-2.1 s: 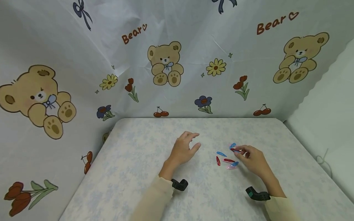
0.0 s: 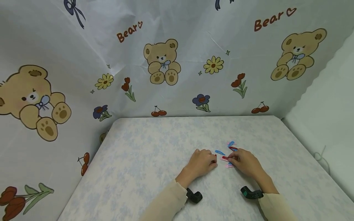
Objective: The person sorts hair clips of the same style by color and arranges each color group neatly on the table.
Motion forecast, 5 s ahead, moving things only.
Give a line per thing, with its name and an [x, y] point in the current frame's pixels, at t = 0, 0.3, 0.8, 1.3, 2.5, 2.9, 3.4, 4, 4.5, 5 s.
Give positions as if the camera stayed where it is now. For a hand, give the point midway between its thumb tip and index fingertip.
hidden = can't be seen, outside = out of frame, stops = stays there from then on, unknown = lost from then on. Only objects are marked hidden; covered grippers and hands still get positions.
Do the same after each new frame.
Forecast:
red snap hair clip: [216, 158] [214, 158] [217, 159] [218, 158] [191, 136] [179, 133] [174, 133] [171, 141] stops
red snap hair clip: [226, 158] [226, 158] [225, 158] [225, 158] [217, 151] [203, 149] [189, 147] [174, 149] [171, 151] [170, 149]
left hand: [219, 165] [216, 164] [218, 161] [217, 161] [192, 141] [180, 137] [174, 136] [171, 141] stops
right hand: [231, 160] [231, 160] [231, 161] [230, 161] [223, 154] [209, 151] [194, 150] [179, 151] [176, 152] [175, 151]

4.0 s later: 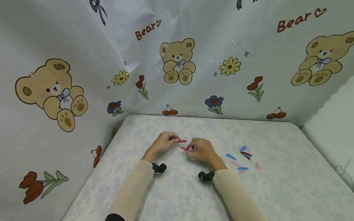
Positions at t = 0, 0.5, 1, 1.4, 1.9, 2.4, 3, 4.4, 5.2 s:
right hand: [189, 152] [186, 152] [185, 151] [184, 148] [184, 148] [185, 148] [199, 136] [257, 149] [255, 155]

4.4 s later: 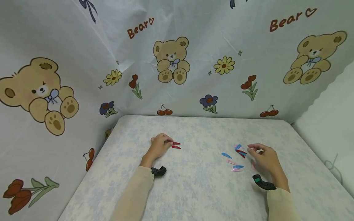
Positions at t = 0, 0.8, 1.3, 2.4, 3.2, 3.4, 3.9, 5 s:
red snap hair clip: [242, 152] [242, 152] [241, 150] [242, 148] [243, 139] [240, 136] [225, 135] [186, 145]
right hand: [252, 148] [249, 153] [248, 154] [250, 152] [252, 142] [249, 139] [232, 136] [191, 146]

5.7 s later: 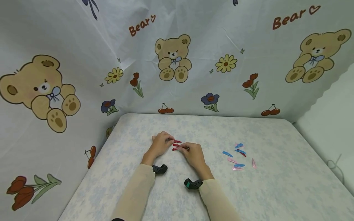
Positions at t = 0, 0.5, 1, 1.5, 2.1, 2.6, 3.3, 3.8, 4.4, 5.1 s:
right hand: [181, 148] [181, 149] [182, 150] [182, 150] [182, 149] [188, 142] [220, 129] [243, 131] [257, 141] [253, 149]

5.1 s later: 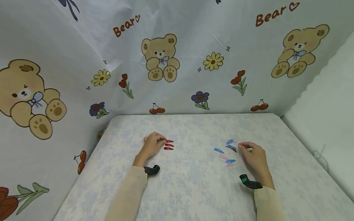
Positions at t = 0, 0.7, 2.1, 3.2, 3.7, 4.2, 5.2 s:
red snap hair clip: [233, 149] [233, 149] [230, 150] [229, 137] [211, 132] [194, 134] [172, 146]
right hand: [242, 145] [239, 152] [238, 152] [236, 139] [218, 134] [201, 136] [178, 148]

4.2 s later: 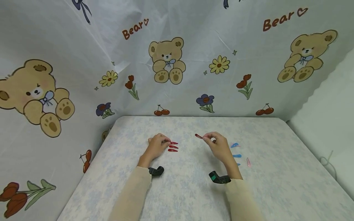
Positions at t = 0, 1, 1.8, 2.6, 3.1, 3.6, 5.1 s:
red snap hair clip: [199, 136] [176, 148] [172, 155] stops
right hand: [206, 138] [183, 150] [178, 155] [178, 155] [178, 154] [180, 148] [231, 147]

